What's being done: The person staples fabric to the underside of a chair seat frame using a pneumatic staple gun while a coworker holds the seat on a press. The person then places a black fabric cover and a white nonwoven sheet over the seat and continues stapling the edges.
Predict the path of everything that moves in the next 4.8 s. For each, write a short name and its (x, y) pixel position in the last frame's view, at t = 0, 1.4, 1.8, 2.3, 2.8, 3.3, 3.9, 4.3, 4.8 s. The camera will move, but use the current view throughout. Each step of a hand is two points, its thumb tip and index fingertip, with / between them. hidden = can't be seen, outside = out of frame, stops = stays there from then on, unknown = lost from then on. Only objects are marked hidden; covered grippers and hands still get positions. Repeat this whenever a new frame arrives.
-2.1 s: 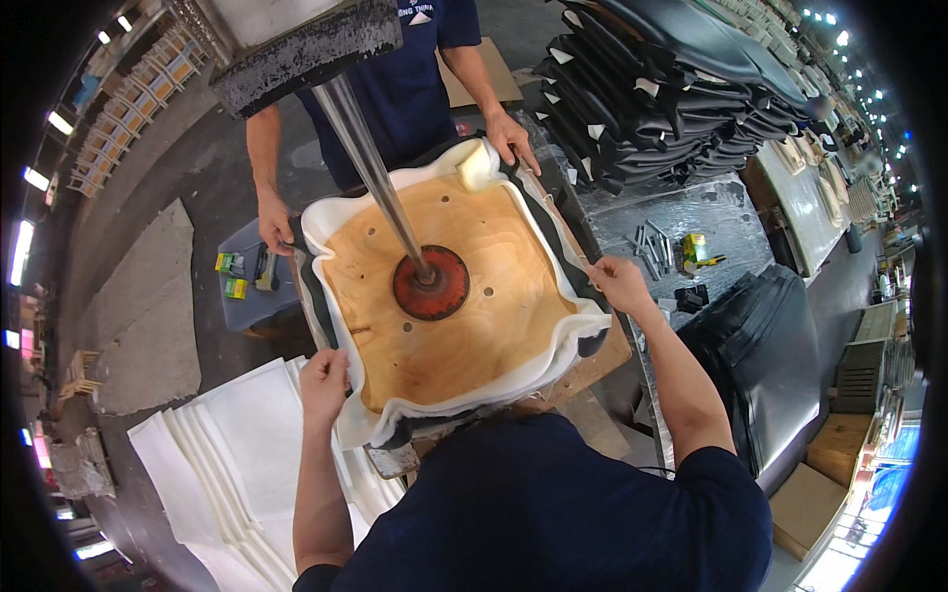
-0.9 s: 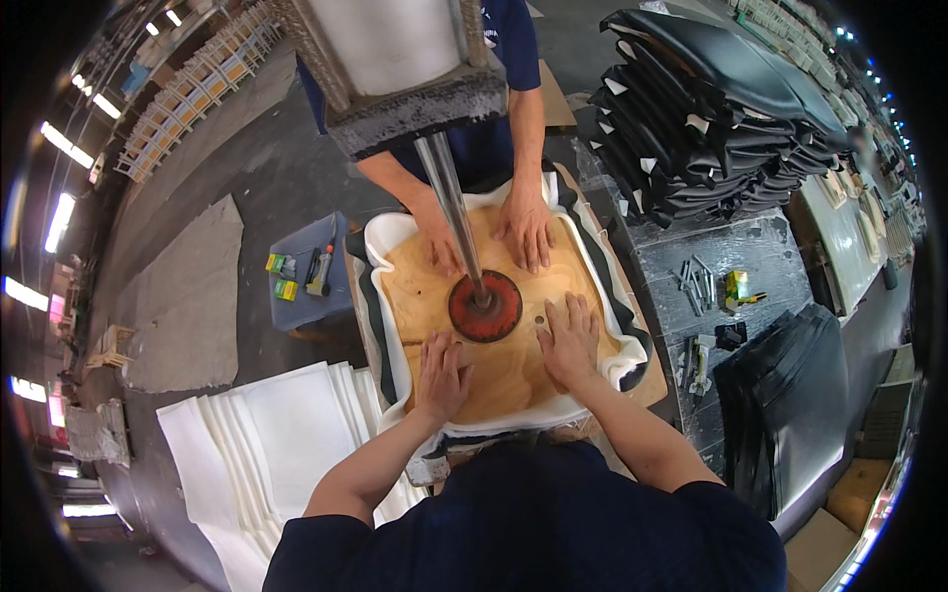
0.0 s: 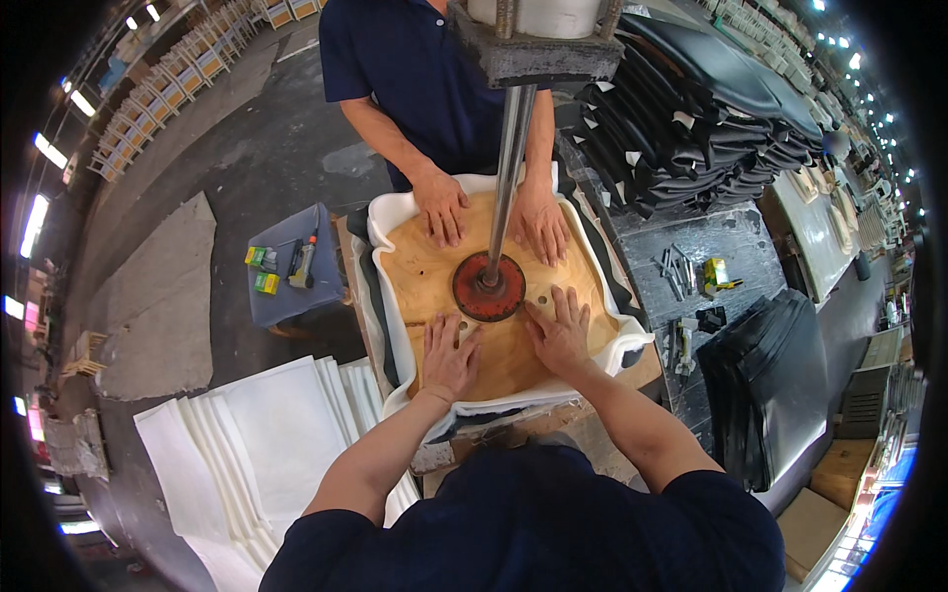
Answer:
left hand: (476, 348)/(481, 328) (474, 346)/(453, 312) (481, 383)/(458, 327) unknown
right hand: (529, 324)/(526, 300) (546, 317)/(567, 281) (542, 359)/(567, 287) (548, 375)/(557, 292) unknown

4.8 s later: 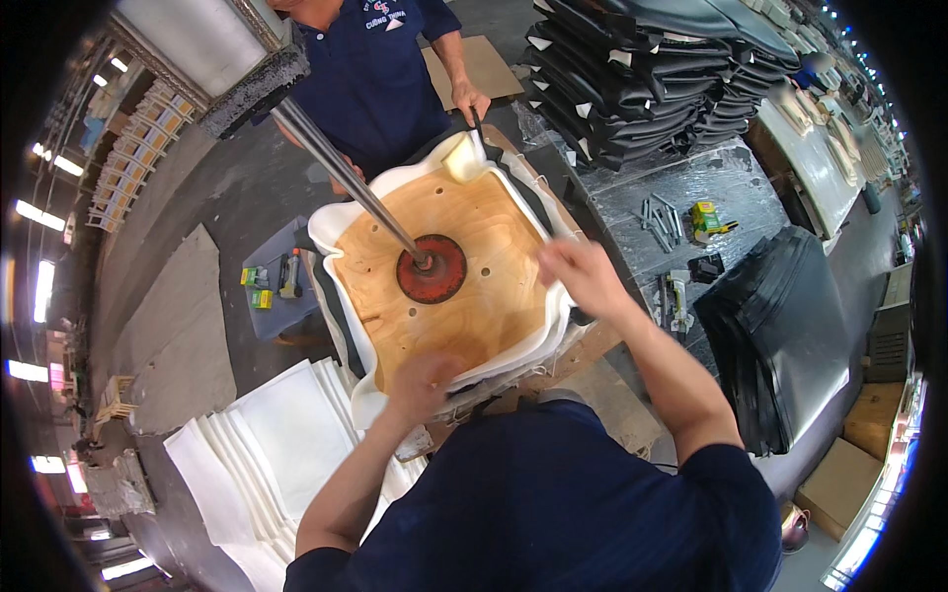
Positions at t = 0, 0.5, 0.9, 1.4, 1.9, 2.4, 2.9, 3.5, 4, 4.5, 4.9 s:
gray pneumatic staple gun: (675, 297) (675, 297) (675, 297) (675, 297) (675, 297) (675, 297) (675, 297) (675, 297) (673, 302) (684, 305) (669, 373)
plywood seat with white foam and black cover: (441, 281) (447, 278) (447, 272) (437, 276) (447, 271) (450, 273) (443, 274) (466, 271) (466, 263) (459, 264) (454, 269)
left hand: (457, 370)/(457, 358) (491, 375)/(482, 355) (504, 368)/(489, 363) (495, 377)/(482, 377) (417, 402)/(440, 404) (401, 399)/(418, 407) (524, 390)/(529, 371) (533, 344)/(531, 322) (540, 361)/(546, 332) (542, 348)/(537, 337) (553, 326)/(541, 321)
right hand: (538, 259)/(535, 266) (556, 343)/(548, 325) (551, 340)/(548, 334) (562, 331)/(562, 326) (591, 313)/(580, 310) (598, 307)/(586, 303) (553, 321)/(553, 316) (650, 302)/(651, 295) (674, 308)/(684, 302) (679, 314)/(690, 299) (657, 367)/(664, 356)

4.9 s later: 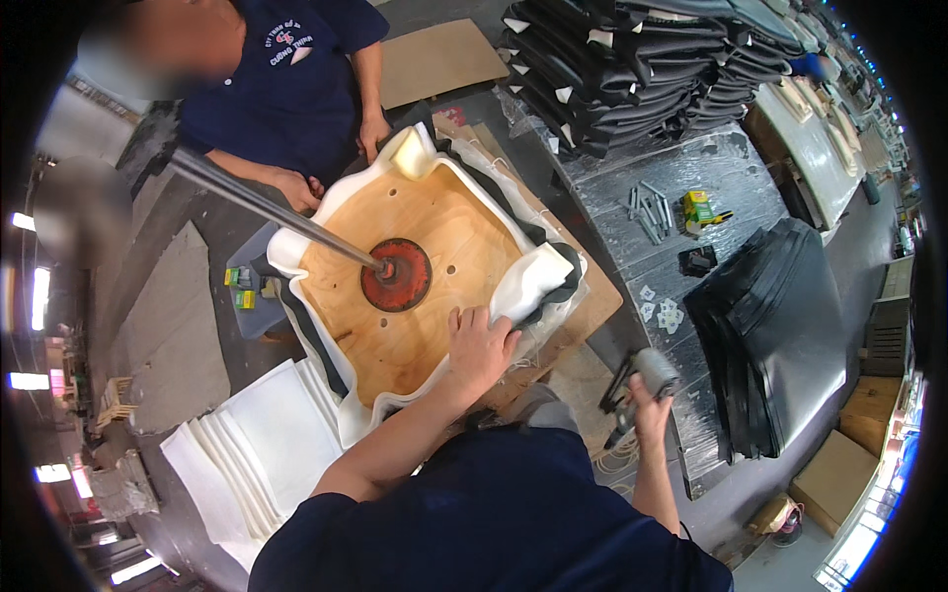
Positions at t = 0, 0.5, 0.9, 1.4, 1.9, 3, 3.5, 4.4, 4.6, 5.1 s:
gray pneumatic staple gun: (644, 380) (594, 369) (572, 333) (550, 306) (539, 304) (538, 310) (540, 311) (549, 333) (549, 325) (553, 318)
left hand: (517, 336)/(504, 331) (510, 324)/(499, 322) (513, 315)/(504, 311) (514, 315)/(507, 313) (508, 331)/(496, 322) (503, 320)/(500, 318) (506, 321)/(502, 322) (427, 410)/(418, 389) (428, 402)/(423, 388) (439, 402)/(429, 400)
right hand: (631, 375)/(639, 362) (575, 385)/(582, 354) (553, 352)/(557, 322) (527, 328)/(543, 328) (520, 325)/(539, 322) (515, 330)/(530, 323) (514, 332)/(530, 322) (523, 351)/(533, 315) (524, 347)/(535, 314) (529, 336)/(540, 299)

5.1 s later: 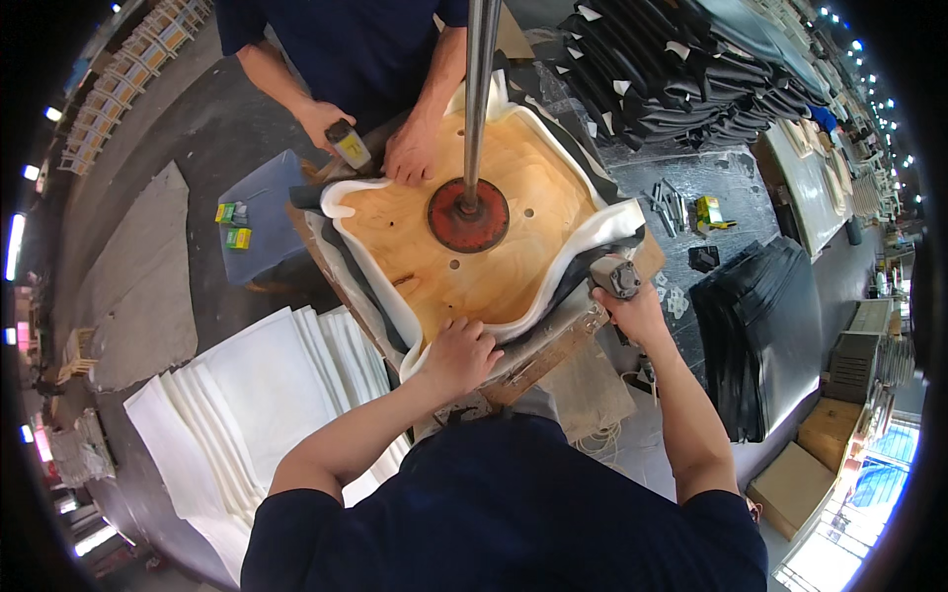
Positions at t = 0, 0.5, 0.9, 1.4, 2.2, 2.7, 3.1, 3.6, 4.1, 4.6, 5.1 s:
gray pneumatic staple gun: (615, 278) (621, 293) (559, 334) (539, 325) (614, 302) (615, 271) (607, 265) (604, 258) (597, 256) (608, 264) (601, 265)
left hand: (498, 353)/(485, 351) (500, 341)/(485, 347) (502, 327)/(492, 332) (505, 325)/(498, 332) (538, 314)/(530, 301) (571, 281)/(557, 273) (568, 277)/(560, 269) (568, 274)/(563, 266) (562, 274)/(558, 262) (565, 287)/(555, 276) (565, 280)/(559, 270)
right hand: (596, 291)/(606, 259) (599, 310)/(610, 275) (535, 351)/(546, 320) (515, 340)/(526, 332) (589, 313)/(595, 287) (598, 287)/(598, 274) (596, 283)/(601, 279) (591, 279)/(602, 273) (585, 276)/(593, 265) (594, 283)/(599, 279) (589, 287)/(596, 279)

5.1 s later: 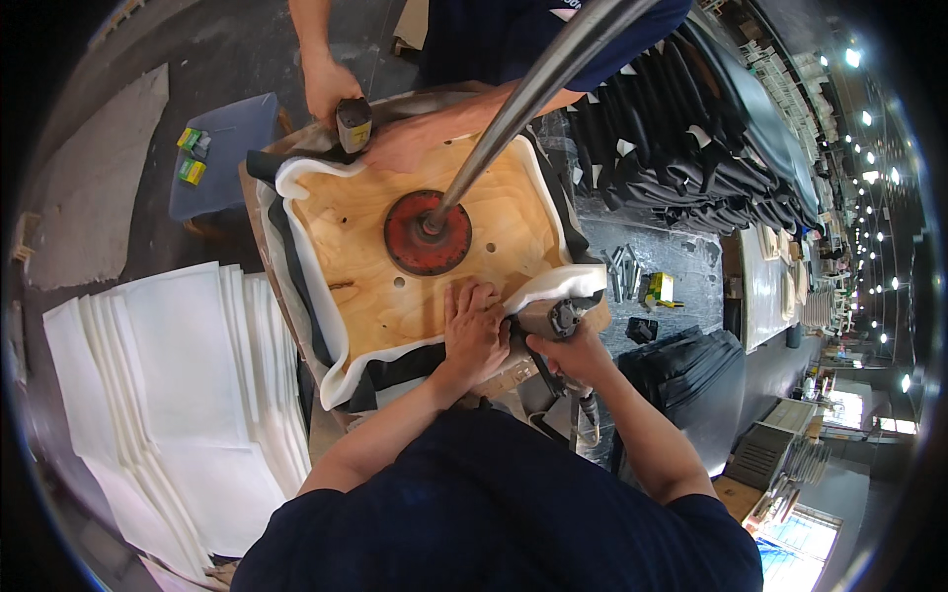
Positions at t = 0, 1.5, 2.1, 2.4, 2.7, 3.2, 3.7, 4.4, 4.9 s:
gray pneumatic staple gun: (547, 321) (530, 337) (532, 334) (547, 352) (550, 407) (628, 400) (583, 429) (575, 431) (673, 385)
strip of metal staples: hidden hidden hidden hidden hidden hidden hidden (614, 239) (668, 301)
left hand: (505, 325)/(502, 313) (490, 335)/(483, 328) (466, 360)/(469, 346) (473, 353)/(471, 333) (499, 392)/(507, 408) (547, 419)/(562, 400) (600, 277)/(597, 276) (628, 232)/(621, 228) (679, 290)/(677, 295)
right hand: (528, 341)/(537, 333) (511, 355)/(517, 331) (509, 351)/(518, 346) (527, 352)/(529, 347) (564, 401)/(540, 379) (648, 404)/(618, 382) (577, 422)/(581, 420) (570, 425)/(573, 423) (685, 393)/(665, 374)

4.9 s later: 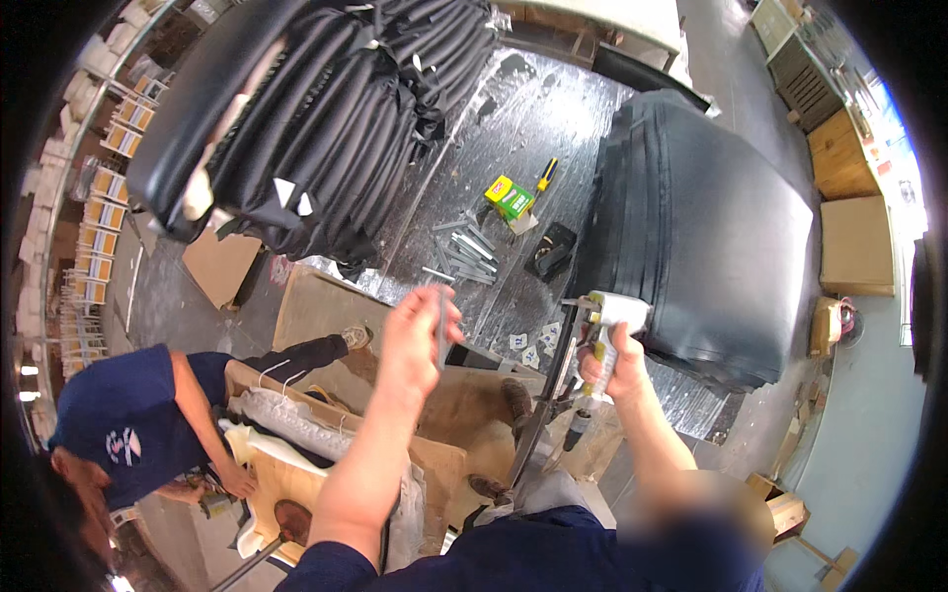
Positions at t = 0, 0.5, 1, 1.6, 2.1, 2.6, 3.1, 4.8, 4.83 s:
gray pneumatic staple gun: (600, 337) (534, 484) (534, 548) (507, 567) outside (541, 589) (579, 578) (404, 534) (401, 534)
plywood seat with white foam and black cover: (293, 500) (293, 500) (293, 500) (293, 500) (293, 500) (309, 540) (311, 529) (311, 539) (311, 540)
strip of metal staples: (441, 326) (487, 523) hidden hidden hidden hidden hidden hidden hidden
left hand: (437, 292)/(448, 292) (484, 525)/(474, 524) (498, 571)/(491, 569) outside/(481, 591) outside (378, 534)/(374, 523) (377, 518)/(371, 516) (394, 539)/(383, 541) (394, 540)/(384, 541)
right hand: (627, 325)/(579, 335) (579, 482)/(514, 444) (581, 531)/(518, 498) (565, 535)/(501, 527) outside/(471, 591) outside/(522, 557) outside/(569, 547) (404, 548)/(404, 535) (401, 547)/(402, 535)

